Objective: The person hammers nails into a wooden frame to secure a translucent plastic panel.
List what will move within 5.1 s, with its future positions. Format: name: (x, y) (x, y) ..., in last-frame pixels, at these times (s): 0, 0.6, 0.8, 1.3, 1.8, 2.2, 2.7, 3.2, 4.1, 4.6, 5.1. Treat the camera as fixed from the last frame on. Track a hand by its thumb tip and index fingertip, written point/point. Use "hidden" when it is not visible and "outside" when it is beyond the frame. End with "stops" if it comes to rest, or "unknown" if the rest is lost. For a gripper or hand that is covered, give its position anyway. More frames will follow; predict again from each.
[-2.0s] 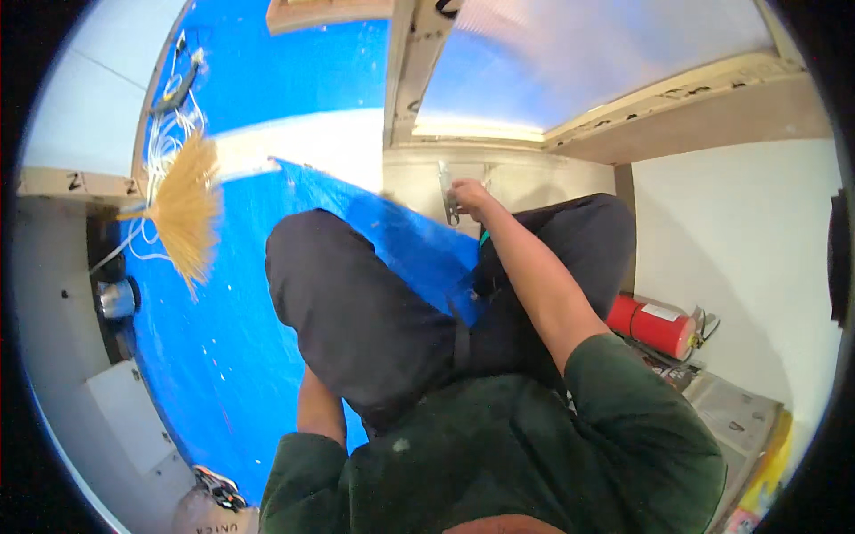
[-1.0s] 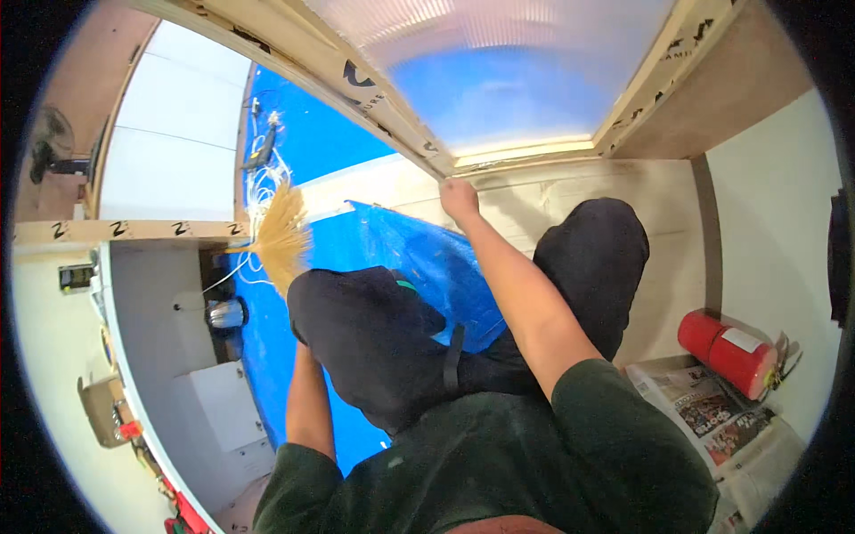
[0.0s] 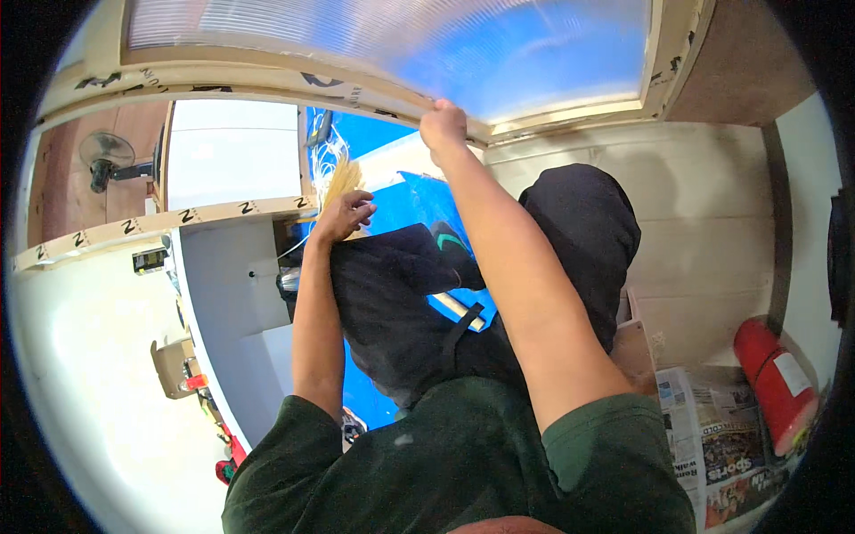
left hand: (373, 209)/(371, 202) (379, 209)/(377, 200) (379, 209)/(378, 200) stops
right hand: (434, 115)/(435, 104) (410, 100)/(418, 109) (416, 88)/(420, 95) (410, 82)/(418, 87) (409, 89)/(419, 96) (404, 88)/(416, 94) (408, 93)/(419, 97) (411, 86)/(417, 90) (469, 95)/(468, 94) (512, 133)/(515, 131) (391, 88)/(388, 86)

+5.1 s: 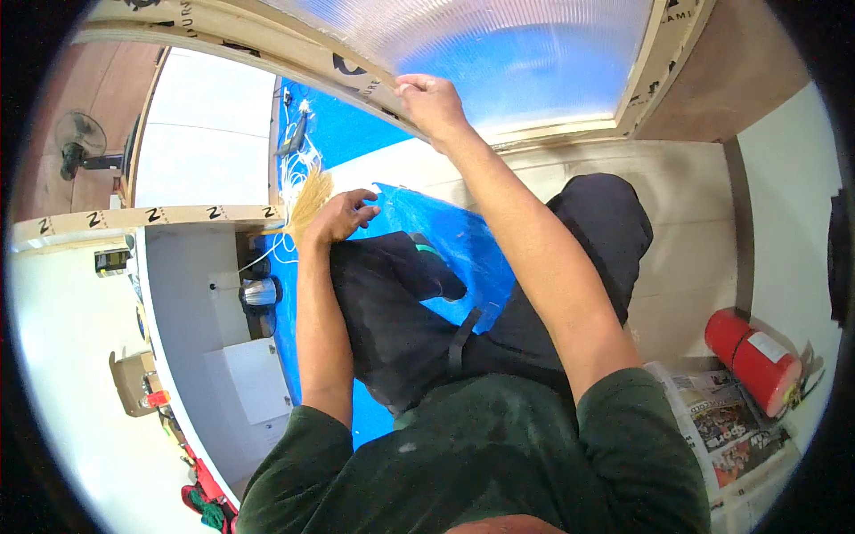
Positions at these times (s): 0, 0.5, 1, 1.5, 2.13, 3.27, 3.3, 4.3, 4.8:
left hand: (376, 210)/(374, 201) (378, 210)/(375, 201) (375, 211)/(373, 200) (371, 212)/(371, 199) (372, 211)/(373, 198) (371, 210)/(372, 198) (371, 210)/(372, 198) (399, 114)/(385, 84) (394, 107)/(389, 80)
right hand: (401, 89)/(395, 87) (388, 79)/(385, 83) (380, 70)/(392, 77) (385, 70)/(398, 77) (383, 68)/(393, 73) (388, 70)/(394, 73) stops

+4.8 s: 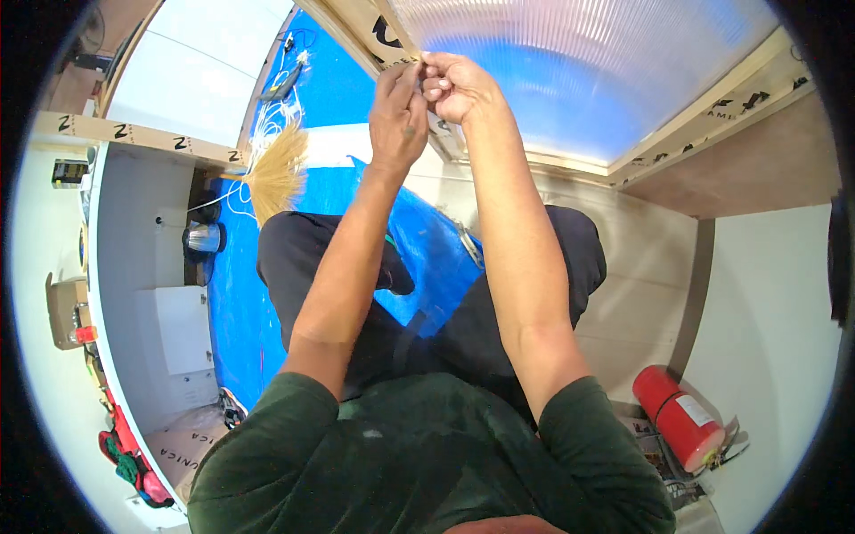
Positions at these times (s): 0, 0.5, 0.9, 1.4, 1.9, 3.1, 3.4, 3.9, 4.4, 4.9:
left hand: (414, 92)/(420, 63) (423, 93)/(427, 66) (429, 82)/(429, 63) (425, 64)/(420, 65) (423, 59)/(419, 61) (371, 81)/(360, 73) (379, 76)/(375, 56) (387, 79)/(383, 54) (406, 58)/(369, 55) (382, 61)/(372, 41)
right hand: (425, 52)/(426, 60) (432, 59)/(430, 62) (430, 70)/(431, 61) (424, 65)/(428, 61) (424, 63)/(426, 63) (431, 90)/(431, 76) (416, 82)/(418, 60) (416, 75)/(418, 62) (415, 72)/(413, 64) (419, 78)/(421, 72)

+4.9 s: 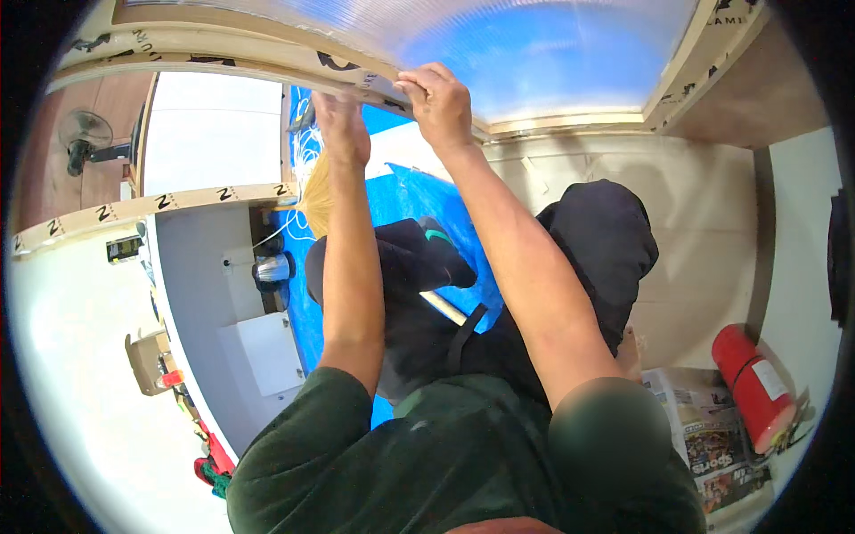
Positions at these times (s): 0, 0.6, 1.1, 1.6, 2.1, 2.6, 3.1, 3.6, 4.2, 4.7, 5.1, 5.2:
claw hammer with wooden handle: (444, 307) (444, 307) (444, 307) (444, 307) (444, 307) (444, 307) (444, 307) (444, 307) (444, 307) (444, 307) (423, 287) (388, 295)
left hand: (352, 84)/(340, 66) (365, 73)/(354, 61) (345, 78)/(354, 60) (330, 83)/(350, 56) (300, 103)/(331, 67) (314, 90)/(341, 58) (322, 92)/(347, 62) (321, 94)/(352, 64) (353, 113)/(342, 80) (435, 299)/(435, 306) (433, 286)/(436, 285) (397, 292)/(396, 282)
right hand: (399, 84)/(399, 77) (387, 80)/(390, 74) (396, 101)/(381, 71) (412, 104)/(412, 84) (344, 98)/(364, 68) (409, 114)/(403, 75) (422, 115)/(420, 87) (402, 112)/(391, 71) (463, 112)/(466, 89) (502, 121)/(502, 103) (499, 167)/(499, 157) (458, 174)/(457, 163)

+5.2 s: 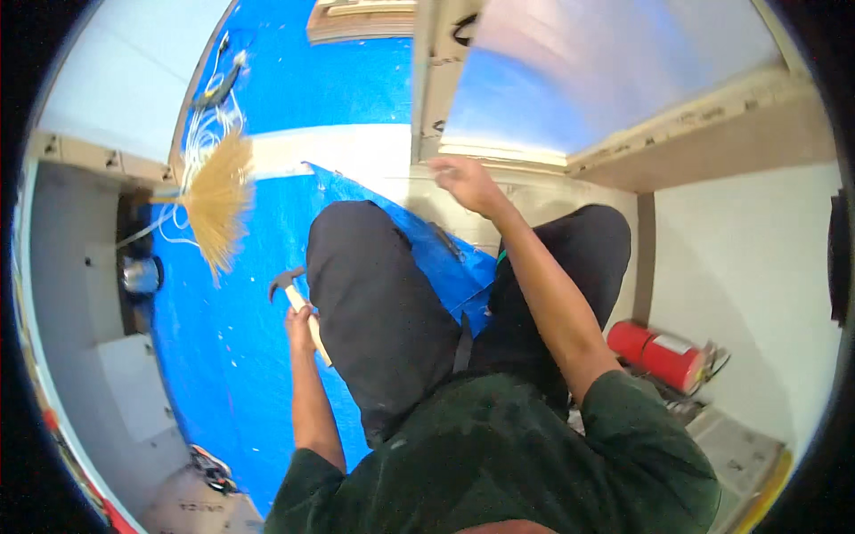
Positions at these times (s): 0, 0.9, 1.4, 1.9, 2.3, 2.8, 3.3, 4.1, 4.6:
claw hammer with wooden handle: (302, 310) (506, 178) (499, 151) (489, 143) (499, 150) (495, 149) (496, 146) (498, 140) (505, 126)
left hand: (307, 307)/(303, 296) (460, 178)/(461, 135) (407, 30)/(404, 22) (412, 38)/(414, 38) (413, 40)/(414, 41) (413, 42)/(413, 45) (412, 42)/(413, 40) (421, 42)/(420, 42) (432, 43)/(427, 45)
right hand: (434, 179)/(430, 169) (514, 113)/(496, 113) (496, 91)/(484, 92) (484, 89)/(477, 87) (490, 86)/(476, 90) (490, 87)/(478, 90) (491, 86)/(481, 86) (497, 81)/(485, 80) (509, 73)/(497, 73)

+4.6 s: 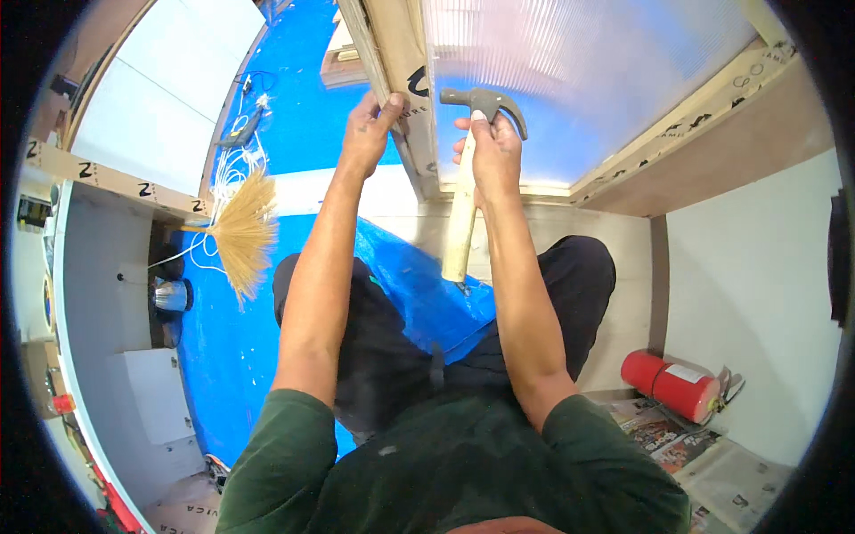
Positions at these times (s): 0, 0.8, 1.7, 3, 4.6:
claw hammer with wooden handle: (468, 167) (485, 126) (480, 111) (483, 98) (480, 74)
left hand: (401, 95)/(404, 95) (402, 95)/(404, 89) (405, 93)/(406, 90) (405, 94)/(405, 87) (411, 97)/(396, 71)
right hand: (474, 113)/(466, 115) (477, 110)/(480, 103) (481, 95)/(480, 98) (483, 77)/(483, 82) (490, 41)/(494, 30)

